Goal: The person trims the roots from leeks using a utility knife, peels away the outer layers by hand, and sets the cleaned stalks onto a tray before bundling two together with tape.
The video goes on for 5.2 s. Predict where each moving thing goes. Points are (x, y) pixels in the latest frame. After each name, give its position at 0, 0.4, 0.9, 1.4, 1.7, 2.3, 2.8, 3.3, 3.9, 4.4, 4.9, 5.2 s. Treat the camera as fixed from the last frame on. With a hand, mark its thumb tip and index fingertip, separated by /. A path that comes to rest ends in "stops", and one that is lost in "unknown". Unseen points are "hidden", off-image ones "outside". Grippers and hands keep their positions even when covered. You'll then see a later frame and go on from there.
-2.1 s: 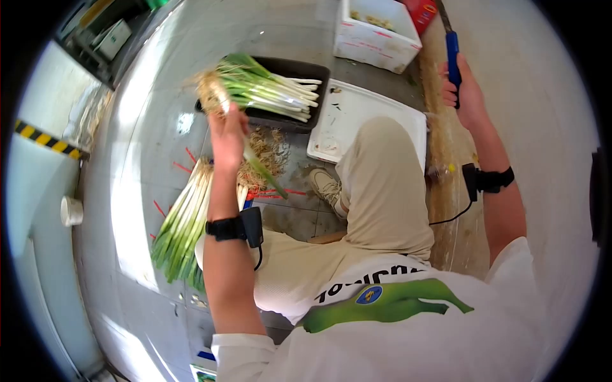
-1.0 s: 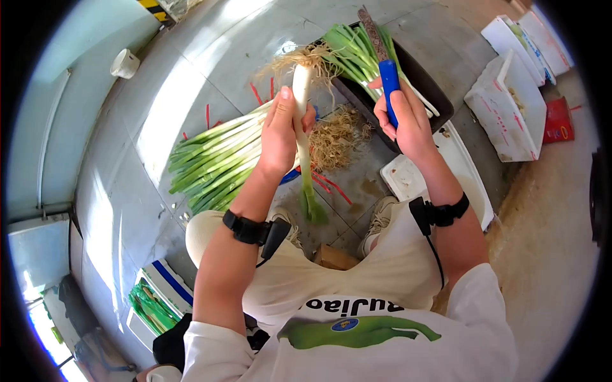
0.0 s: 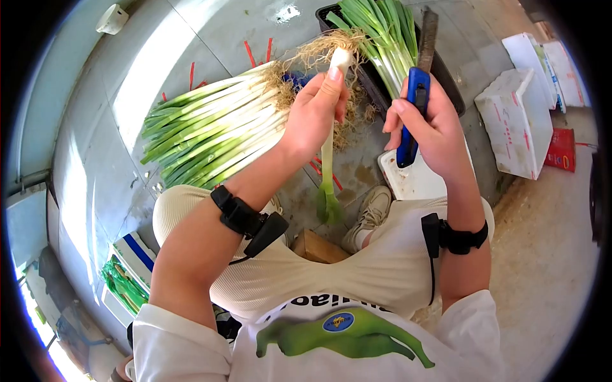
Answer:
blue utility knife: (419, 82) (424, 98) (422, 134) (402, 117) (392, 103) (390, 99) (388, 101) (389, 104) (394, 110) (406, 112) (398, 101) (395, 100)
slender leek: (328, 138) (324, 143) (349, 149) (346, 146) (338, 136) (343, 134) (342, 136) (340, 140) (342, 147) (341, 129) (334, 112) (333, 110)
left hand: (335, 63)/(348, 96) (345, 63)/(360, 93) (386, 95)/(386, 116) (381, 104)/(379, 122) (377, 99)/(370, 106) (382, 95)/(374, 106) (379, 95)/(374, 105) (379, 96)/(374, 110) (388, 106)/(380, 115) (401, 111)/(383, 93) (390, 96)/(379, 81) (389, 95)/(378, 81)
right hand: (398, 98)/(396, 92) (423, 104)/(399, 120) (420, 146)/(418, 160) (405, 122)/(410, 143) (400, 104)/(411, 127) (395, 102)/(399, 119) (394, 103)/(397, 118) (394, 105)/(402, 122) (401, 116)/(407, 130) (413, 114)/(407, 135) (402, 102)/(395, 129) (401, 99)/(400, 133)

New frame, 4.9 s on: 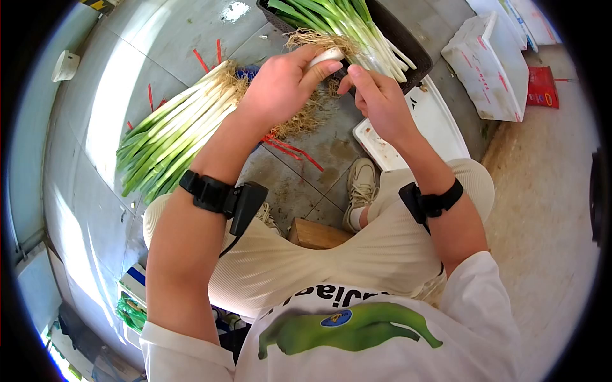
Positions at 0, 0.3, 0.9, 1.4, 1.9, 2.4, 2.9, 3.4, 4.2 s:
blue utility knife: (347, 67) (343, 66) (341, 68) (329, 71) (323, 71) (341, 101) (337, 107) (330, 111) (325, 122)
slender leek: (282, 95) (280, 94) (279, 92) (279, 93) (274, 90) (298, 90) (268, 77) (280, 68) (287, 76)
left hand: (336, 64)/(324, 52) (335, 62)/(322, 52) (332, 66)/(319, 56) (324, 71)/(309, 65) (314, 67)/(306, 59) (342, 75)/(336, 62) (320, 57)/(297, 64) (307, 84)/(287, 87) (207, 18)/(232, 30)
right hand: (351, 66)/(352, 97) (350, 63)/(359, 99) (345, 67)/(349, 95) (334, 68)/(337, 96) (329, 67)/(322, 83) (335, 69)/(326, 95) (321, 65)/(328, 95) (317, 69)/(293, 101) (310, 83)/(304, 101)

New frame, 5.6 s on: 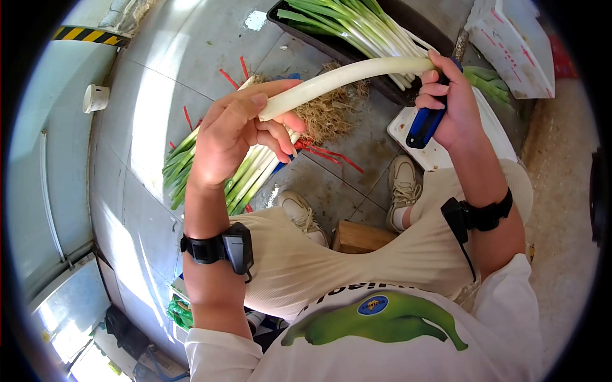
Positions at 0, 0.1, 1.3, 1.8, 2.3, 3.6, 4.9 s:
blue utility knife: (442, 86) (443, 86) (516, 65) (503, 147) (486, 157) (465, 165) (353, 98)
slender leek: (378, 66) (380, 67) (489, 22) (502, 122) (482, 135) (458, 144) (412, 116)
left hand: (259, 90)/(295, 84) (266, 96)/(297, 87) (277, 64)/(297, 64) (295, 93)/(301, 87) (282, 115)/(285, 108) (267, 165)/(266, 158) (282, 156)/(274, 148)
right hand: (433, 51)/(436, 63) (435, 51)/(439, 63) (545, 76)/(519, 43) (513, 129)/(509, 129) (492, 139)/(490, 141) (467, 150)/(463, 150) (351, 105)/(349, 107)

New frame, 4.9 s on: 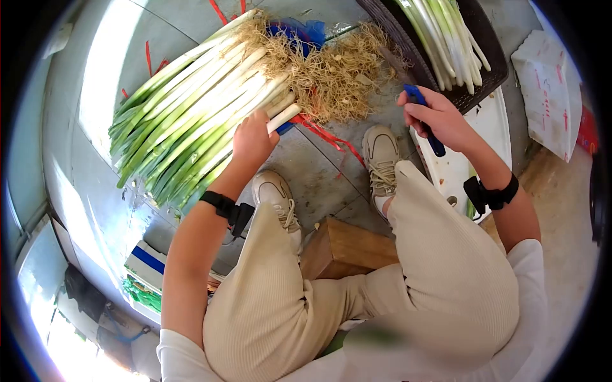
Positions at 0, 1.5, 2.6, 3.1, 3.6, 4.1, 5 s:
blue utility knife: (414, 95) (359, 85) (356, 84) (355, 85) (357, 81) (360, 90) (358, 85)
thick leek: (244, 141) (262, 119) (272, 124) stops
left hand: (272, 129)/(264, 117) (329, 81)/(311, 85) (336, 80)/(318, 83) (337, 80)/(317, 82) (338, 79)/(318, 81) (338, 77)/(320, 72) (335, 81)/(320, 75)
right hand: (408, 104)/(401, 103) (357, 85)/(362, 102) (354, 82)/(364, 110) (354, 82)/(364, 111) (355, 80)/(363, 101) (356, 74)/(358, 101) (356, 78)/(366, 107)

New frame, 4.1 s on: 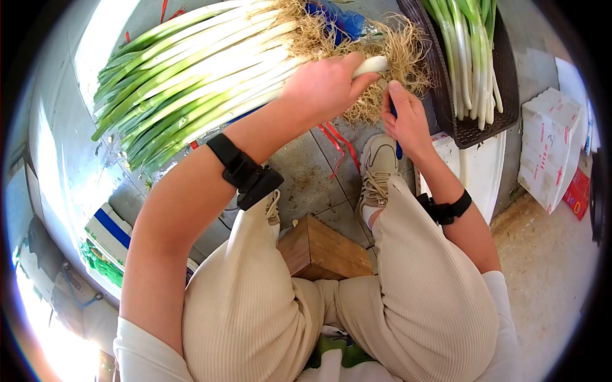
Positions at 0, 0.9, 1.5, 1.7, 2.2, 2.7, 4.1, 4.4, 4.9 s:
blue utility knife: (392, 95) (391, 90) (389, 89) (389, 87) (389, 96) (404, 101) (380, 113) (392, 97) (393, 96)
left hand: (375, 76)/(356, 65) (371, 78)/(354, 68) (371, 78)/(352, 68) (371, 78)/(351, 69) (371, 82)/(349, 72) (361, 83)/(336, 62) (345, 85)/(344, 64) (354, 92)/(345, 76) (358, 94)/(353, 77)
right hand: (393, 79)/(385, 105) (392, 82)/(391, 114) (392, 82)/(390, 114) (391, 80)/(389, 113) (386, 74)/(387, 105) (404, 72)/(405, 107) (370, 119)/(386, 127) (385, 98)/(391, 111) (391, 100)/(393, 109)

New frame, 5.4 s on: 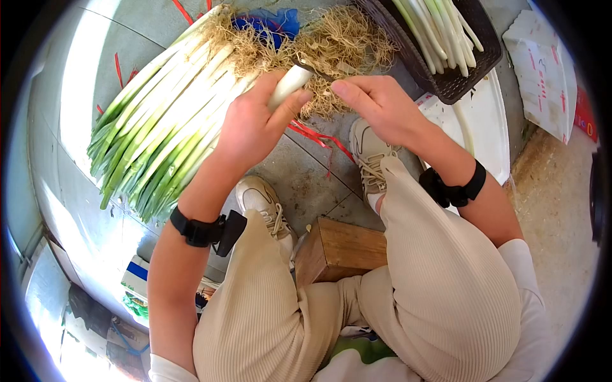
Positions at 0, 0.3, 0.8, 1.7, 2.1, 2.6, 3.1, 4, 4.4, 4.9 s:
blue utility knife: (335, 81) (329, 75) (347, 77) (338, 95) (335, 92) (323, 70) (358, 92) (366, 73) (370, 78) (365, 76)
thick leek: (249, 127) (250, 126) (254, 130) (248, 131) (248, 130) (248, 132) (246, 131) (254, 132) (257, 141) (265, 140)
left hand: (304, 92)/(290, 79) (305, 86)/(286, 79) (306, 95)/(286, 91) (284, 83)/(285, 86) (285, 81)/(285, 88) (286, 53)/(291, 76) (297, 73)/(288, 86) (315, 111)/(306, 89) (321, 127)/(311, 91) (332, 130)/(325, 92)
right hand: (333, 85)/(350, 104) (329, 76)/(348, 103) (343, 76)/(365, 100) (327, 99)/(338, 107) (331, 94)/(342, 104) (324, 71)/(330, 97) (345, 57)/(356, 95) (333, 89)/(330, 87) (342, 103)/(335, 97) (339, 105)/(345, 98)

